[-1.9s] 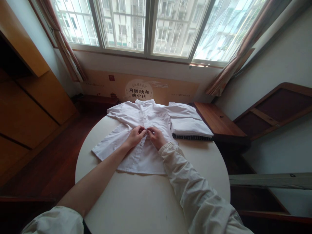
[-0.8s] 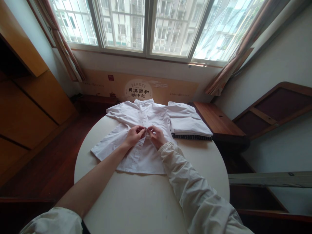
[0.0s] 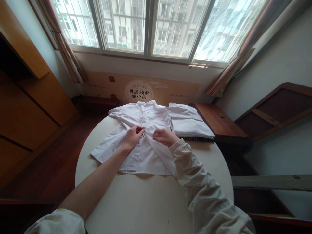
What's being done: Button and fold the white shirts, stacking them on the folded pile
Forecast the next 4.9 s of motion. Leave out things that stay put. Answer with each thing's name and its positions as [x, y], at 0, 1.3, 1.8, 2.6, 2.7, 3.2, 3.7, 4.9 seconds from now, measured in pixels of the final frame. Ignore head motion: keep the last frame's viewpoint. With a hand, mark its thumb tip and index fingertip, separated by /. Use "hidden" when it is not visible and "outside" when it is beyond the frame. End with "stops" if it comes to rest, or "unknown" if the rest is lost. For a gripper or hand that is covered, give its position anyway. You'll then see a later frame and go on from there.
left hand: [145, 130]/[143, 131] [147, 139]/[145, 139] [147, 138]/[146, 138] [147, 141]/[147, 141] [147, 141]/[148, 141] [148, 139]/[149, 139] [150, 140]/[151, 140] [151, 140]/[150, 139]
right hand: [153, 138]/[154, 138] [153, 143]/[152, 142] [149, 144]/[150, 139] [152, 141]/[151, 139] [152, 142]/[150, 139] [151, 141]/[146, 139] [150, 141]/[150, 139] [151, 141]/[149, 141]

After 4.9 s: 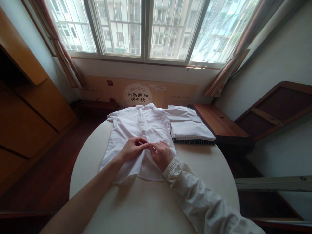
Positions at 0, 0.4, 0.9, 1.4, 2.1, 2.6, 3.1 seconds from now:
left hand: [150, 145]/[148, 144] [149, 145]/[148, 145] [148, 145]/[147, 145] [148, 146]/[149, 146] [148, 143]/[146, 147] [144, 154]/[143, 152] [126, 171]/[132, 156]
right hand: [149, 146]/[147, 146] [149, 146]/[147, 147] [150, 146]/[149, 148] [151, 146]/[150, 150] [149, 146]/[148, 149] [164, 169]/[166, 168] [159, 175]/[152, 170]

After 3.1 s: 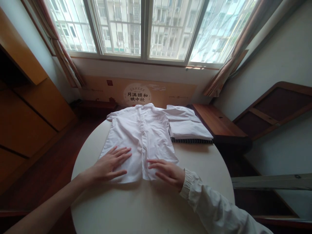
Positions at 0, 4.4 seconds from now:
right hand: [157, 173]/[151, 168] [173, 110]/[173, 111]

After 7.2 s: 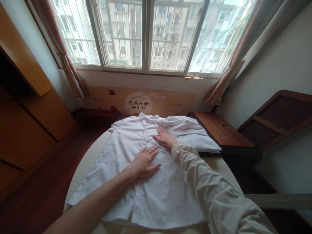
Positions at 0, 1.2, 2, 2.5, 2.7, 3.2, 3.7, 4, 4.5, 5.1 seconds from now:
left hand: [160, 165]/[160, 150] [114, 125]/[113, 133] unknown
right hand: [153, 136]/[157, 128] [154, 137]/[157, 129] [153, 137]/[157, 129] [154, 136]/[157, 129] [154, 137]/[156, 129] [156, 128]/[158, 126] [141, 130]/[148, 124] [164, 121]/[166, 121] [154, 121]/[153, 120] [125, 121]/[129, 123]

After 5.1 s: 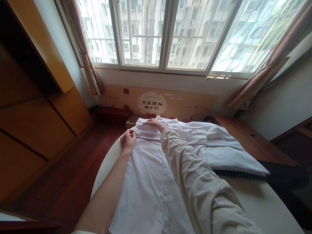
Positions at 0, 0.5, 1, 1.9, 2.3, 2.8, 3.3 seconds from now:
left hand: [135, 134]/[134, 132] [131, 134]/[132, 132] [131, 135]/[133, 133] [143, 136]/[144, 132] [147, 143]/[147, 136] [151, 136]/[149, 131] [160, 139]/[156, 131]
right hand: [143, 124]/[147, 125] [144, 118]/[146, 117] [151, 120]/[155, 119] [187, 135]/[189, 128] [197, 136]/[198, 131] [189, 132]/[188, 126] [166, 135]/[170, 129]

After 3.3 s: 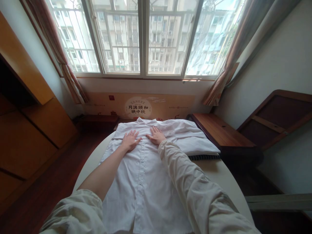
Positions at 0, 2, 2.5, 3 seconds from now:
left hand: [141, 138]/[138, 132] [128, 140]/[126, 133] stops
right hand: [146, 134]/[150, 128] [209, 134]/[208, 139] [217, 137]/[211, 137] [198, 118]/[198, 108]

